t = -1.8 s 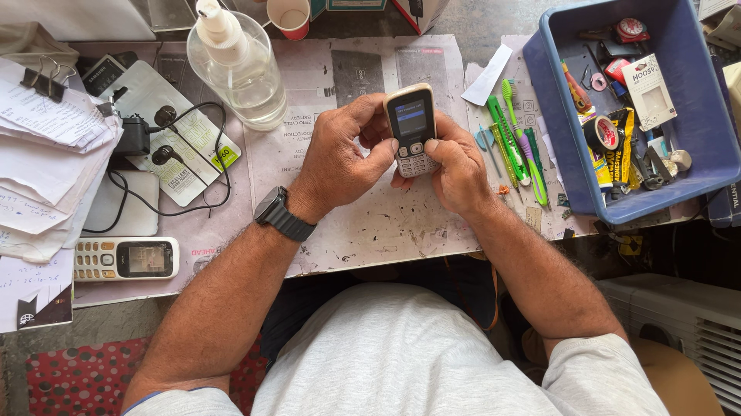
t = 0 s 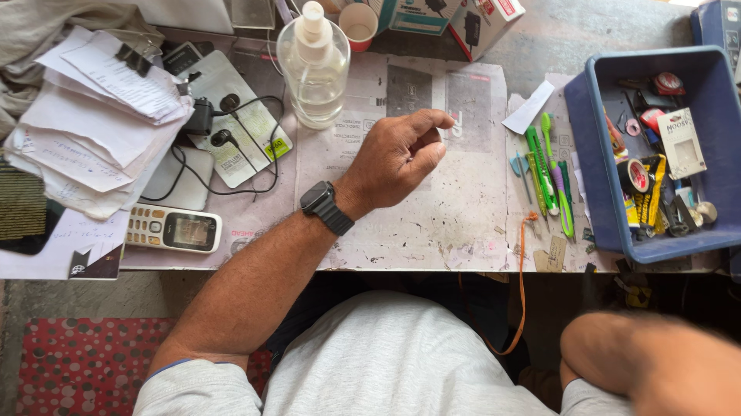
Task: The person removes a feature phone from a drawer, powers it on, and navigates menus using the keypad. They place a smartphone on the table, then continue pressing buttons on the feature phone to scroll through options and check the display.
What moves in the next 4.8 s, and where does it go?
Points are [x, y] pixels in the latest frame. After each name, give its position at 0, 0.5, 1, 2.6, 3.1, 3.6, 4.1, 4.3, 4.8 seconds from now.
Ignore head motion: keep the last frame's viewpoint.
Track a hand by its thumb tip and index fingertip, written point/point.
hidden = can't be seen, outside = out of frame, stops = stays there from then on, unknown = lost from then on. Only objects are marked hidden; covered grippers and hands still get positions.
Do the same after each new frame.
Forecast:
cream feature phone with lit screen: hidden [470, 187] [462, 162] hidden hidden hidden [459, 127] [458, 129] [452, 140]

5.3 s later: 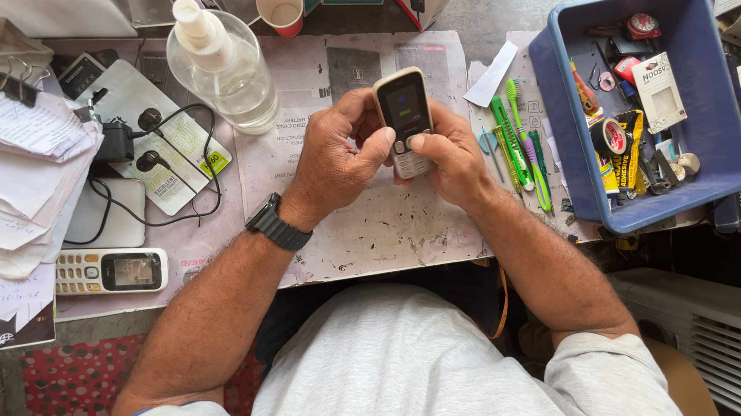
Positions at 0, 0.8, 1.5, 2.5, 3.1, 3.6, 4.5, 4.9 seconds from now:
cream feature phone with lit screen: [406, 122] [400, 119] [400, 119] [393, 110] [391, 109] [393, 107] [402, 108] [399, 106]
left hand: [387, 133]/[394, 102] [380, 133]/[383, 89] [382, 135]/[385, 86] [374, 125]/[377, 77] [372, 124]/[370, 74] [374, 123]/[373, 77] [390, 131]/[381, 78] [383, 127]/[377, 77]
right hand: [419, 141]/[393, 114] [430, 145]/[390, 109] [427, 144]/[388, 109] [422, 164]/[384, 111] [417, 167]/[381, 112] [418, 168]/[381, 112] [410, 148]/[390, 116] [411, 161]/[384, 112]

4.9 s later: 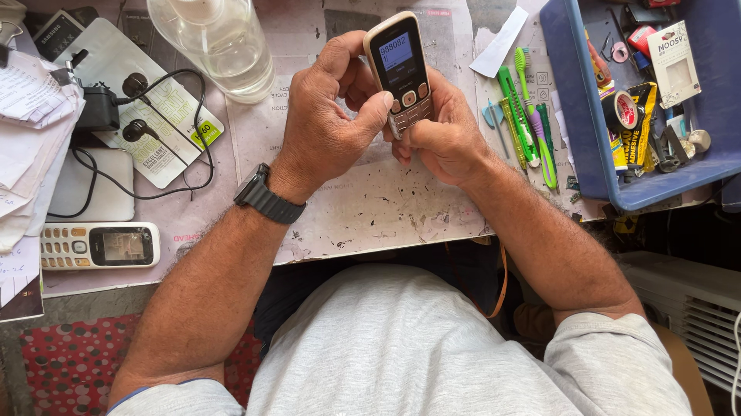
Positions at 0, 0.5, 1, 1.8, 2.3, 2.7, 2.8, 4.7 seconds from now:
cream feature phone with lit screen: [401, 75] [397, 75] [397, 77] [393, 80] [395, 78] [403, 59] [402, 63] hidden
left hand: [384, 98]/[378, 42] [380, 96]/[377, 43] [378, 97]/[376, 37] [383, 109]/[368, 12] [385, 111]/[371, 10] [442, 224]/[460, 150] [451, 409]/[518, 356] [261, 327]/[280, 317]
right hand: [412, 135]/[385, 83] [414, 124]/[385, 86] [425, 119]/[386, 90] [413, 130]/[383, 80] [407, 122]/[386, 74] [414, 93]/[397, 63] [410, 106]/[396, 66] [425, 66]/[408, 91]

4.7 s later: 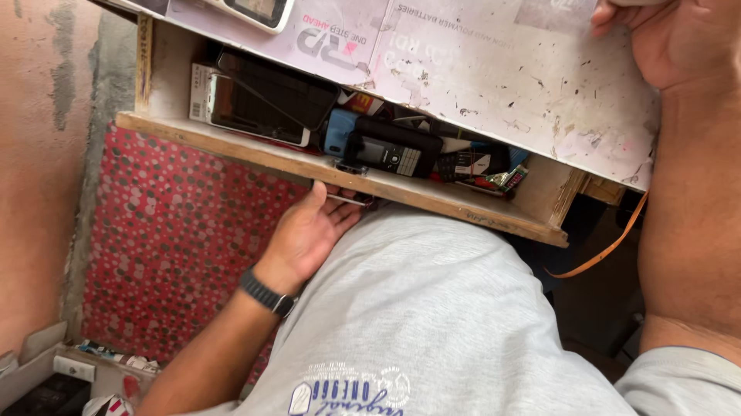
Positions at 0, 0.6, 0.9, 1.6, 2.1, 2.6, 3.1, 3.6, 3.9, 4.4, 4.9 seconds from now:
black smartphone: [276, 89] hidden hidden [259, 119] [478, 53] [533, 2] stops
wooden drawer: [342, 156] [361, 157] [361, 157] [361, 157] [361, 157] [361, 157] [331, 144] hidden hidden hidden hidden
white feature phone with orange keys: [241, 6] [241, 6] [241, 6] [241, 6] [241, 6] [241, 6] [241, 6] outside outside stops
left hand: [321, 185]/[339, 188] [278, 91]/[325, 57] [261, 100]/[304, 60] [238, 147]/[279, 85] [425, 78]/[512, 70] [346, 217]/[378, 145] [322, 154]/[304, 102] [322, 89]/[314, 50] [415, 70]/outside outside outside

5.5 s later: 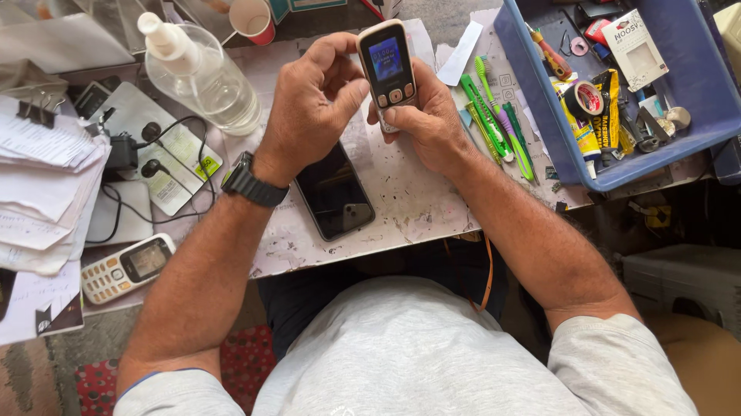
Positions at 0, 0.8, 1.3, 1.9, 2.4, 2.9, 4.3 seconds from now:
cream feature phone with lit screen: [389, 75] [391, 99] [390, 99] [393, 110] [396, 117] [395, 117] [391, 106]
left hand: [367, 85]/[366, 44] [378, 124]/[369, 50] [378, 125]/[365, 46] [375, 130]/[373, 46] [377, 136]/[376, 53] [377, 138]/[377, 55] [376, 126]/[369, 48]
right hand: [387, 112]/[375, 72] [396, 134]/[379, 101] [394, 135]/[378, 102] [390, 141]/[382, 108] [395, 152]/[384, 116] [394, 151]/[384, 118] [407, 134]/[384, 100]

